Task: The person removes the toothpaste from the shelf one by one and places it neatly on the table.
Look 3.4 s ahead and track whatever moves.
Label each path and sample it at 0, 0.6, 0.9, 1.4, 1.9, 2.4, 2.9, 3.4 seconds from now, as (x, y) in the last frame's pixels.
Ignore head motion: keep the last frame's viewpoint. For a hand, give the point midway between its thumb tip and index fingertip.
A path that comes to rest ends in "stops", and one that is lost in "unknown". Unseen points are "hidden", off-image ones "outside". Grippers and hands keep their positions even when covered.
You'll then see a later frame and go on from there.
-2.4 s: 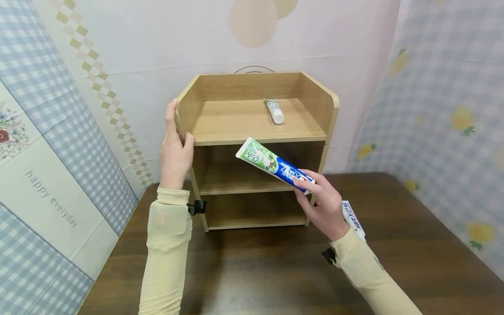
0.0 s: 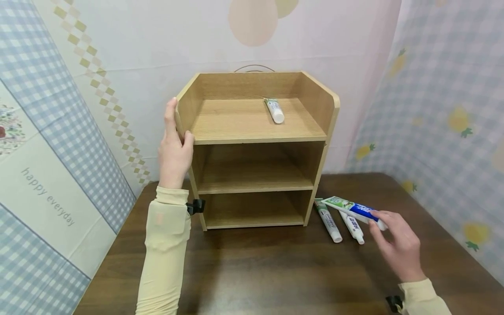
blue and green toothpaste tube: (354, 210) (378, 211) (381, 216) (381, 224) (376, 226) (366, 216) (365, 213) (361, 213)
right hand: (373, 218) (390, 213) (393, 218) (389, 225) (383, 232) (371, 224) (370, 223) (366, 225)

